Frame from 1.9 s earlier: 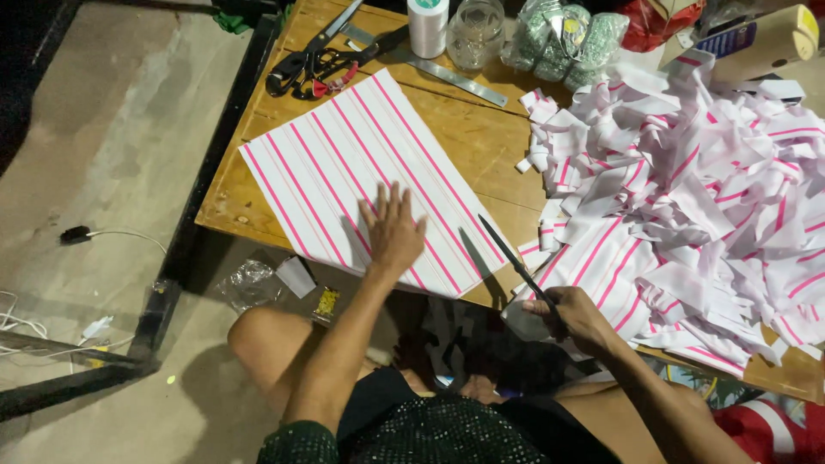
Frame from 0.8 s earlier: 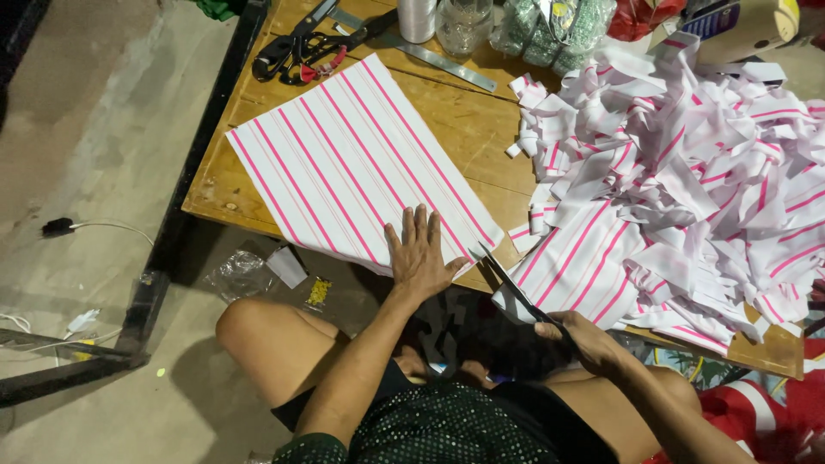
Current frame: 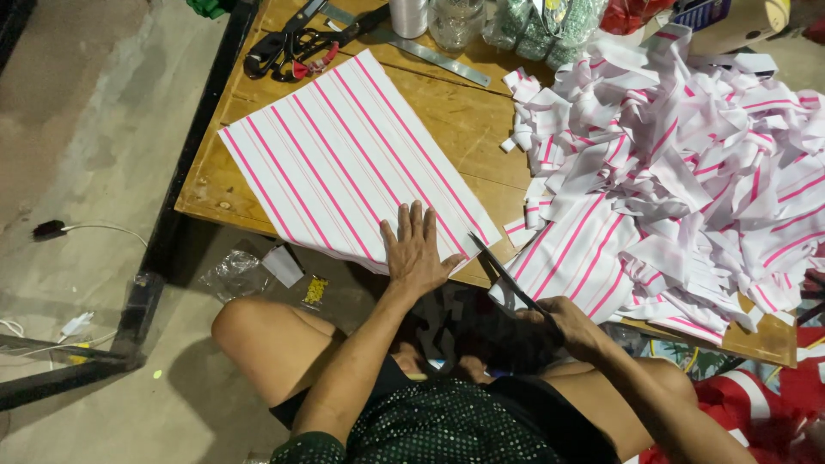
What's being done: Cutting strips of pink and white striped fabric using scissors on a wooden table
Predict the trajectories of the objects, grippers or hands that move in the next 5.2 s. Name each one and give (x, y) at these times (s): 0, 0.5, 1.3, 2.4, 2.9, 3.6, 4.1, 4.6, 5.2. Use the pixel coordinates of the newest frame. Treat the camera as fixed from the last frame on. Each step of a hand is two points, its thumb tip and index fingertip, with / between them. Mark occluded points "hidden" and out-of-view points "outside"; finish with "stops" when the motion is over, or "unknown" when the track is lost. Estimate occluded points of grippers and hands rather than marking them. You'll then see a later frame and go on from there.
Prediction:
large black-handled scissors: (522, 294) (513, 286) (490, 260) (470, 239) (459, 221) (456, 218) (456, 217) (451, 210) (438, 188)
pink and white striped fabric sheet: (357, 168) (357, 168) (355, 175) (352, 177) (352, 176) (356, 183) (361, 187) stops
left hand: (466, 256)/(431, 210) (466, 258)/(430, 211) (467, 267)/(433, 216) (451, 278)/(435, 220) (456, 277)/(436, 220) (461, 278)/(441, 239) (405, 201)/(381, 158) stops
right hand: (520, 318)/(531, 331) (507, 311)/(520, 323) (486, 282)/(507, 296) (460, 254)/(475, 267) (454, 236)/(470, 247) (450, 234)/(464, 248) (447, 234)/(465, 247) (442, 222)/(457, 237) (430, 207)/(447, 221)

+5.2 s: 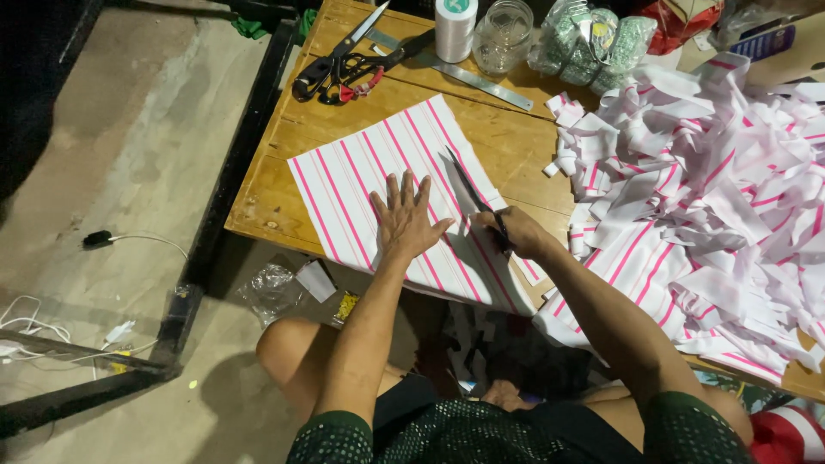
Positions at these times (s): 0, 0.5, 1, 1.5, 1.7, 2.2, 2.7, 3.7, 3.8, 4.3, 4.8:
large black-handled scissors: (482, 208) (474, 191) (465, 177) (456, 161) (458, 164) (456, 157) (446, 216) (414, 214) (417, 214) (446, 216) (512, 213)
pink and white striped fabric sheet: (407, 206) (407, 205) (407, 206) (404, 206) (405, 206) (401, 209) (398, 205) (376, 196) (376, 196) (384, 198) (410, 179)
narrow pink and white fabric strip: hidden hidden hidden hidden hidden (486, 187) (486, 187) (639, 97) (696, 75) (673, 118) (673, 118)
left hand: (451, 221)/(426, 177) (447, 224)/(426, 178) (449, 224)/(427, 177) (452, 220)/(426, 178) (452, 219)/(426, 176) (454, 219)/(428, 175) (425, 199)/(409, 171) (629, 89)/(633, 89) (687, 80)/(701, 61) (427, 183)/(422, 167) (426, 173)/(408, 141)
right hand: (475, 226)/(491, 241) (461, 204)/(479, 220) (453, 186)/(465, 200) (444, 170)/(459, 183) (447, 177)/(460, 188) (446, 165)/(459, 178) (466, 255)/(471, 242) (446, 248)/(449, 251) (449, 247)/(452, 251) (466, 236)/(467, 240) (504, 244)/(522, 254)

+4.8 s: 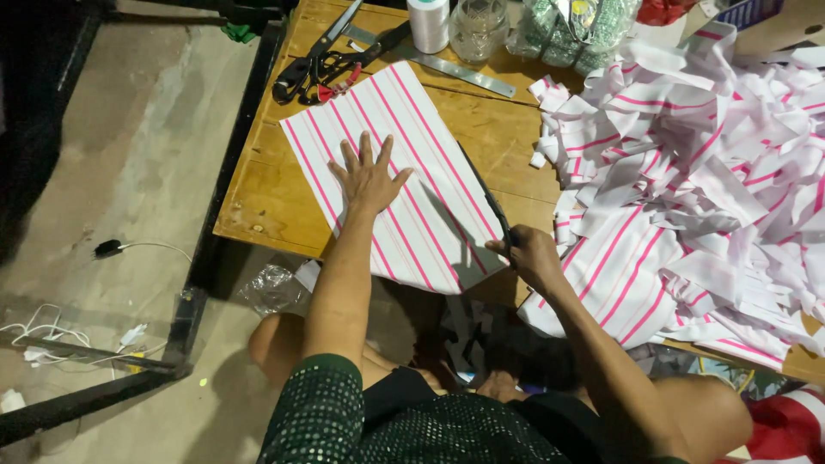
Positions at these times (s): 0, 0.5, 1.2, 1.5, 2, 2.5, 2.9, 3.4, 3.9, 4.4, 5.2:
large black-handled scissors: (495, 209) (554, 305) (536, 309) (534, 310) (531, 305) (529, 306) (525, 301) (513, 287) (515, 286) (503, 282) (497, 267)
left hand: (406, 172)/(388, 140) (442, 198)/(421, 166) (476, 250)/(450, 213) (477, 252)/(450, 213) (478, 255)/(450, 216) (479, 259)/(451, 217) (481, 261)/(452, 219) (482, 266)/(453, 224) (484, 271)/(455, 226) (485, 277)/(456, 232) (482, 282)/(457, 235)
right hand: (487, 241)/(508, 250) (553, 333)/(569, 346) (532, 331)/(546, 347) (533, 338)/(544, 353) (524, 329)/(538, 345) (521, 334)/(538, 348) (519, 327)/(531, 341) (500, 314)/(518, 329) (507, 311)/(523, 326) (491, 302)/(510, 320) (488, 283)/(499, 297)

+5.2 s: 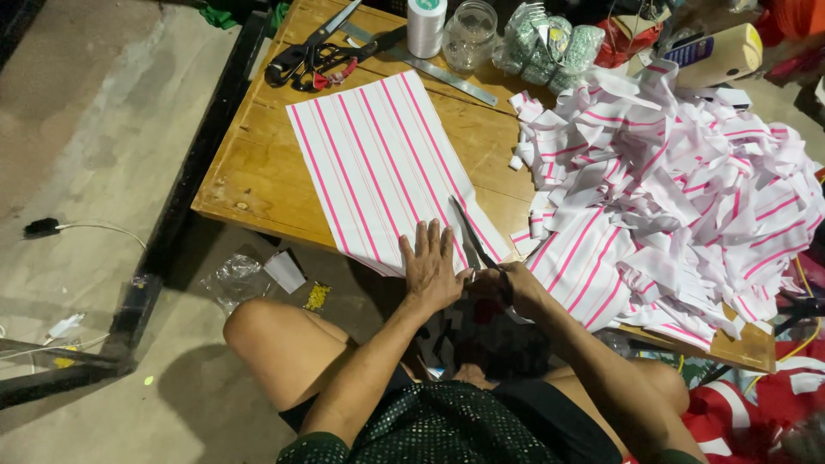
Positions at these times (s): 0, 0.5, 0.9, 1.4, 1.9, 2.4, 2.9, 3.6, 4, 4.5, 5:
large black-handled scissors: (485, 258) (478, 249) (471, 237) (465, 224) (460, 208) (454, 194) (448, 181) (441, 172) (438, 168) (433, 160) (429, 148)
left hand: (471, 271)/(448, 227) (453, 284)/(451, 231) (456, 292)/(451, 232) (460, 288)/(446, 239) (465, 283)/(449, 262) (465, 283)/(451, 254) (461, 285)/(451, 249) (450, 254)/(438, 225) (400, 158)/(379, 124) stops
right hand: (477, 273)/(486, 287) (471, 256)/(484, 270) (464, 247)/(477, 261) (458, 237)/(471, 251) (453, 219)/(463, 233) (445, 202)/(454, 218) (439, 189)/(451, 204) (433, 182)/(443, 193) (427, 173)/(439, 188) (423, 168)/(435, 184) (419, 157)/(430, 171)

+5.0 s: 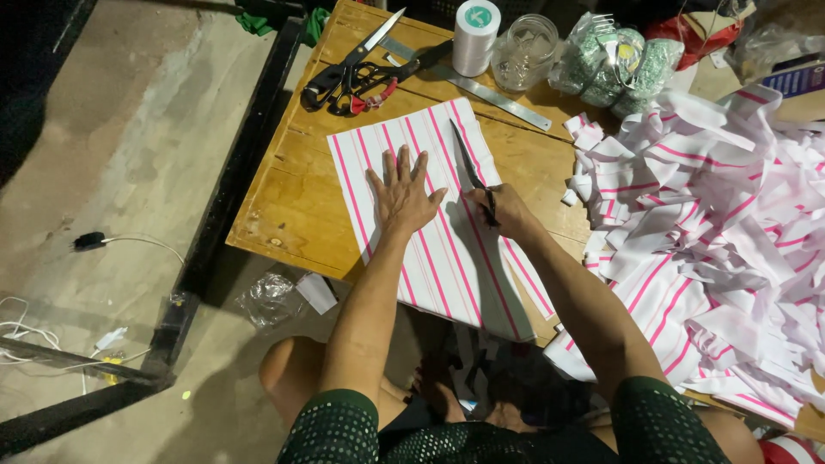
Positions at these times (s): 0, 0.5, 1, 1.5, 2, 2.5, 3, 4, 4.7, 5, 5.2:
large black-handled scissors: (476, 180) (473, 168) (472, 159) (461, 230) (447, 240) (433, 224) (458, 228) (585, 374) (552, 344) stops
pink and white striped fabric sheet: (428, 215) (429, 217) (430, 216) (420, 214) (410, 200) (410, 200) (425, 209) (443, 197) (443, 205) stops
narrow pink and white fabric strip: hidden hidden (503, 211) (503, 211) (497, 210) (688, 141) (702, 157) stops
left hand: (444, 191)/(423, 154) (443, 191)/(424, 154) (443, 191)/(424, 153) (427, 182)/(413, 152) (497, 208)/(505, 168) (664, 146)/(679, 128) (430, 221)/(421, 188) (499, 266)/(477, 226) (506, 294)/(483, 252) stops
right hand: (465, 190)/(476, 205) (464, 180)/(473, 191) (461, 170)/(473, 180) (474, 267)/(477, 265) (465, 271)/(469, 266) (457, 260)/(460, 259) (480, 253)/(481, 253) (584, 398)/(608, 413) (549, 366)/(555, 379) (547, 375)/(557, 389) (547, 376)/(558, 390)

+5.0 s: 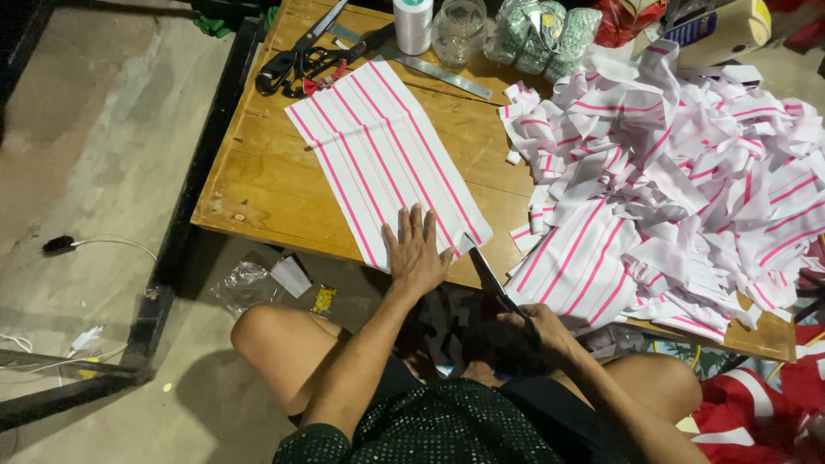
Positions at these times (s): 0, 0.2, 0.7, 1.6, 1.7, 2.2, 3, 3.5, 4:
large black-handled scissors: (504, 296) (503, 296) (499, 287) (481, 268) (482, 269) (470, 255) (459, 237) (452, 222) (442, 204)
left hand: (454, 249)/(430, 212) (455, 250)/(431, 214) (455, 254)/(432, 216) (458, 270)/(433, 229) (459, 272)/(434, 229) (461, 274)/(434, 231) (442, 290)/(434, 232) (449, 285)/(433, 233) (452, 282)/(433, 256)
right hand: (498, 319)/(510, 333) (498, 320)/(510, 334) (487, 311)/(502, 326) (467, 285)/(482, 300) (472, 287)/(484, 303) (457, 267)/(473, 286) (440, 251)/(461, 269) (443, 237)/(456, 252) (435, 209)/(452, 225)

